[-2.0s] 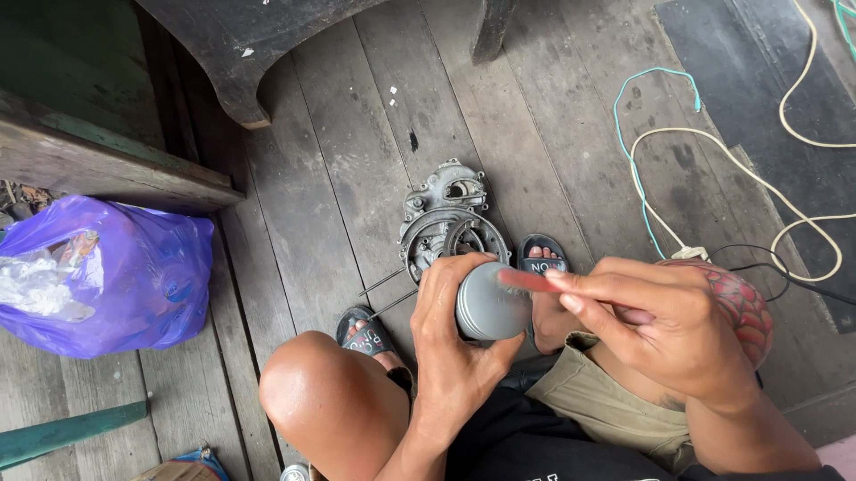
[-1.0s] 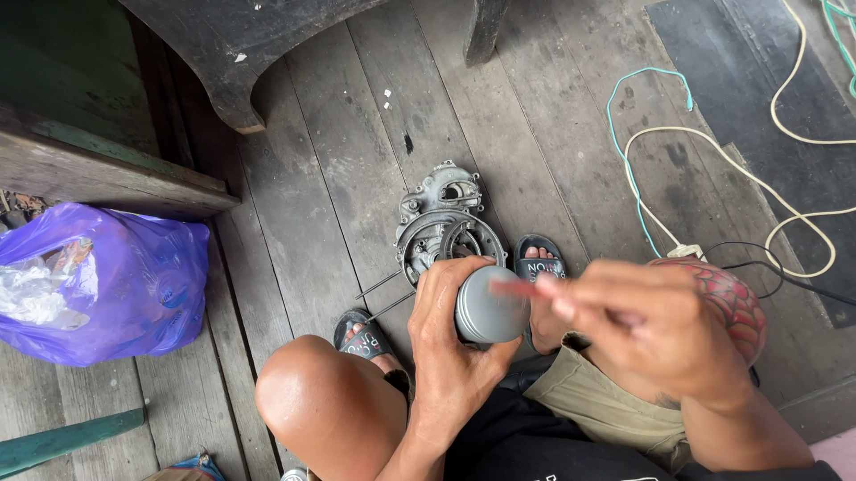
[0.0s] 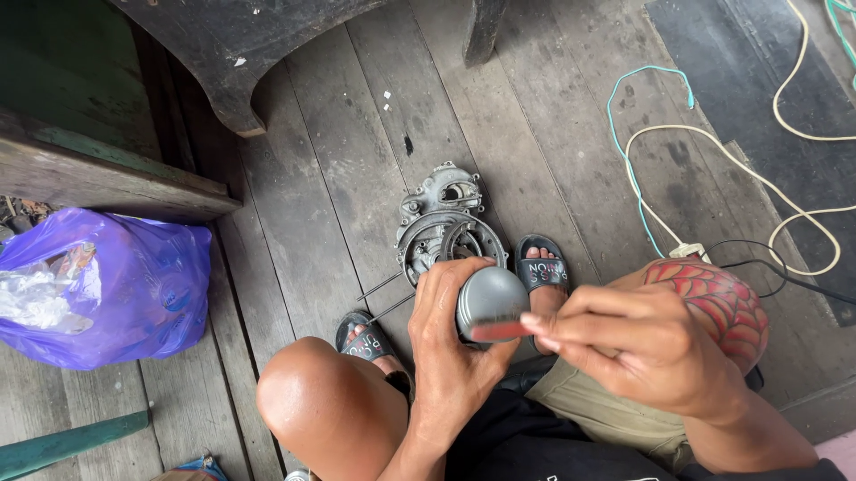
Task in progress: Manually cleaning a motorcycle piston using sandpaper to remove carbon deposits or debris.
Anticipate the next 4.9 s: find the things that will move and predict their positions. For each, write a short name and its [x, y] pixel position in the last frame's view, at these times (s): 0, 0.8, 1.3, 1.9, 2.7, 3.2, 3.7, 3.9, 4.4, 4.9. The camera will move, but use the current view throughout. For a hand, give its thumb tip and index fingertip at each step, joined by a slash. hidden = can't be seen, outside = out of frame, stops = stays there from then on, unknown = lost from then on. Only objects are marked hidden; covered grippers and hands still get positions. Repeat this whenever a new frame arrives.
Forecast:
small red-handled brush: [516, 329] [518, 327] [519, 323] [530, 289] [526, 296] [526, 299] [524, 293] [519, 293] [517, 289] [526, 283]
left hand: [519, 321]/[494, 269] [507, 323]/[480, 270] [513, 321]/[484, 272] [504, 326]/[485, 267] [504, 328]/[486, 270] [504, 327]/[487, 267] [503, 328]/[486, 268] [502, 329]/[484, 269] [495, 323]/[481, 265] [498, 321]/[484, 264]
right hand: [555, 343]/[538, 333] [556, 335]/[542, 323] [552, 343]/[533, 324] [567, 312]/[547, 292] [562, 315]/[540, 295] [563, 320]/[538, 298] [556, 314]/[542, 298] [554, 311]/[534, 293] [550, 310]/[529, 290] [558, 305]/[538, 282]

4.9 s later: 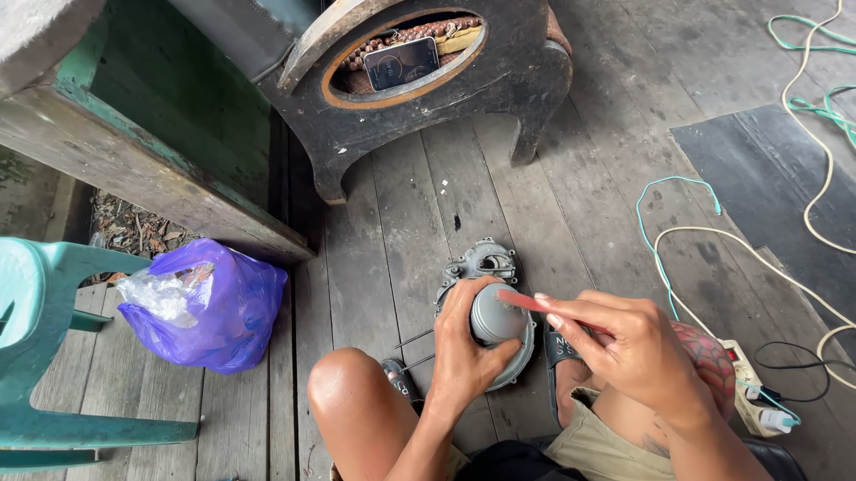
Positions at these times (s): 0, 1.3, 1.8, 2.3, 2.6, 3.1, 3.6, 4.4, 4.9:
small red-handled brush: [532, 303] [532, 313] [523, 329] [521, 331] [523, 320] [525, 318] [523, 321] stops
right hand: [558, 325]/[542, 303] [557, 331]/[540, 310] [549, 348]/[531, 324] [549, 350]/[526, 327] [551, 337]/[532, 313] [552, 335]/[532, 312] [552, 339]/[532, 314] [555, 342]/[534, 319] [559, 346]/[537, 316]

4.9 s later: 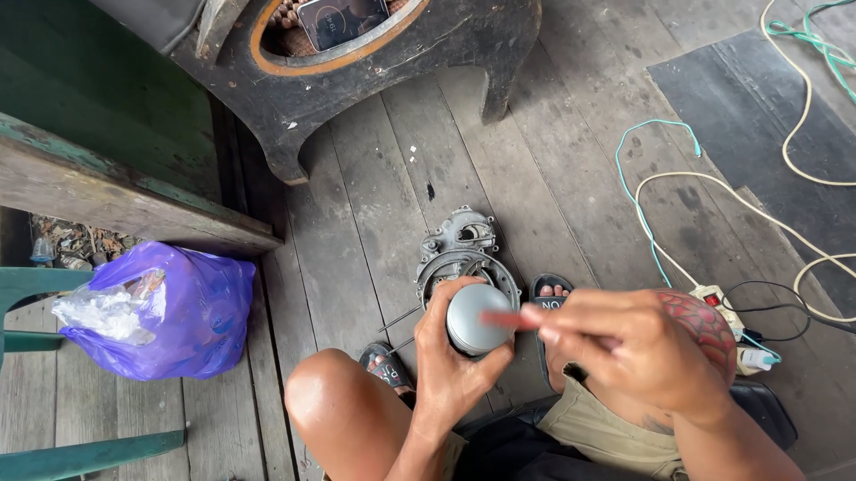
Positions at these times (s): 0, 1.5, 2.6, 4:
right hand: [552, 340]/[526, 312] [541, 354]/[515, 329] [553, 334]/[531, 308] [543, 351]/[517, 324]

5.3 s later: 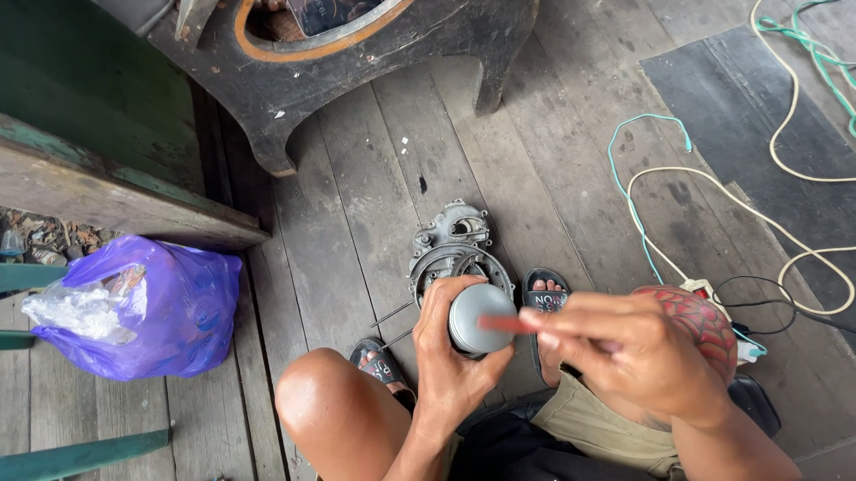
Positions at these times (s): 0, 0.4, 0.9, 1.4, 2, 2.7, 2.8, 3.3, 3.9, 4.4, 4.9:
grey metal piston: [481, 319] [483, 321] [482, 320] [480, 319] [481, 321] [486, 328] [492, 329] [487, 328] [487, 324] [493, 333] [497, 333]
small red-handled brush: [516, 325] [518, 323] [516, 330] [515, 333] [517, 338] [527, 319] [526, 319] [528, 305] [523, 317] [510, 337] [511, 342]
left hand: [507, 342]/[485, 285] [506, 340]/[488, 287] [506, 340]/[486, 287] [504, 341]/[483, 285] [503, 342]/[484, 287] [505, 350]/[491, 291] [508, 353]/[497, 294] [507, 356]/[500, 296] [513, 358]/[503, 295] [516, 357]/[503, 303] [521, 347]/[508, 301]
right hand: [548, 345]/[521, 316] [546, 344]/[525, 318] [546, 349]/[522, 322] [546, 341]/[526, 317] [550, 345]/[527, 317] [553, 339]/[533, 319] [554, 339]/[534, 317] [557, 325]/[536, 304] [553, 337]/[532, 316] [543, 355]/[522, 333] [543, 351]/[522, 331]

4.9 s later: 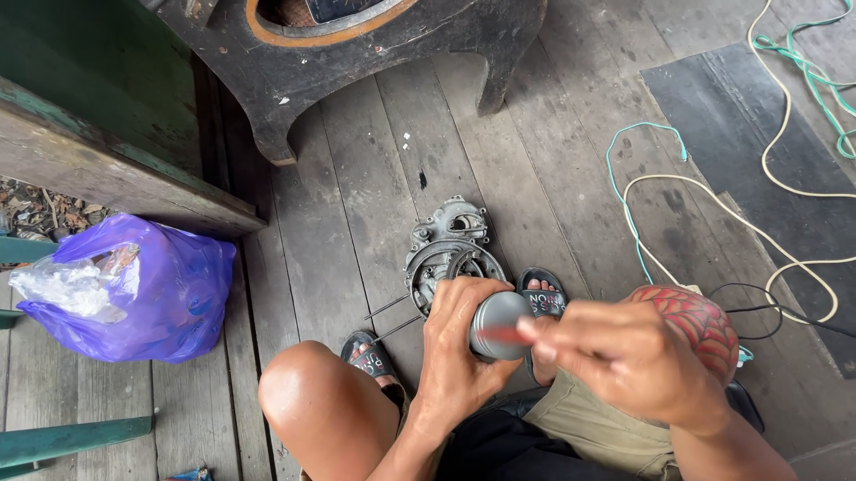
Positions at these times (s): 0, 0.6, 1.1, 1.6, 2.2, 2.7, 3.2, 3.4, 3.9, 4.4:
grey metal piston: [502, 326] [507, 328] [505, 326] [494, 314] [487, 317] [482, 321] [486, 322] [480, 312] [476, 282] [470, 289]
small red-handled brush: [516, 335] [537, 293] hidden hidden hidden hidden hidden hidden [544, 268] [511, 272]
left hand: [525, 341]/[514, 294] [527, 341]/[522, 290] [529, 337]/[510, 290] [515, 326]/[498, 279] [505, 333]/[488, 283] [504, 334]/[485, 285] [505, 338]/[488, 288] [505, 337]/[482, 277] [431, 234]/[494, 216] [429, 241]/[491, 240]
right hand: [548, 345]/[528, 324] [574, 312]/[548, 289] unknown

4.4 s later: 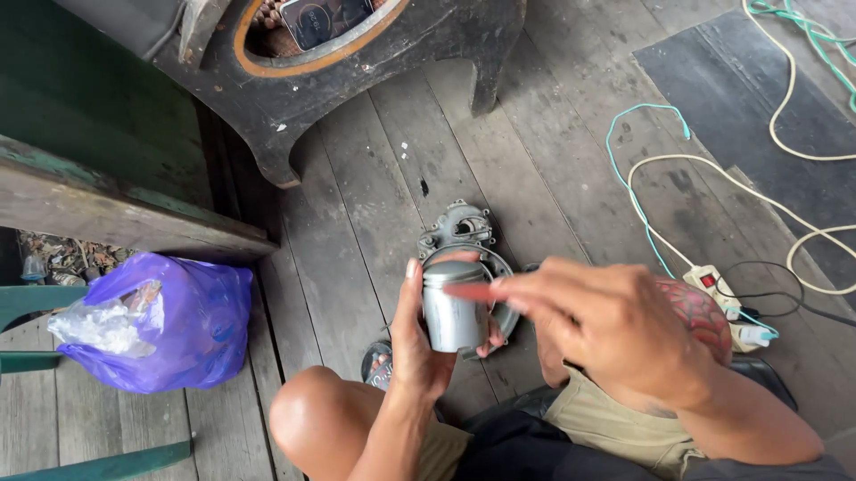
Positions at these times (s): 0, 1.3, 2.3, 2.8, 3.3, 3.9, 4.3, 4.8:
grey metal piston: [455, 307] [458, 306] [458, 310] [476, 292] [454, 306] [471, 314] [469, 310] [484, 316]
small red-handled brush: [487, 293] [494, 296] [509, 292] [499, 313] [524, 295] [522, 278] [519, 297] [515, 305]
left hand: [411, 265]/[473, 256] [419, 271]/[471, 261] [466, 318]/[472, 261] [509, 313]/[460, 259] [490, 328]/[469, 268] [507, 328]/[474, 276] [501, 322]/[471, 277] [515, 327]/[484, 281]
right hand: [517, 311]/[499, 299] [530, 309]/[503, 292] [538, 304]/[512, 285] [510, 324]/[496, 264] [538, 305]/[524, 274] [536, 294]/[523, 279] [539, 308]/[507, 277] [516, 322]/[499, 300]

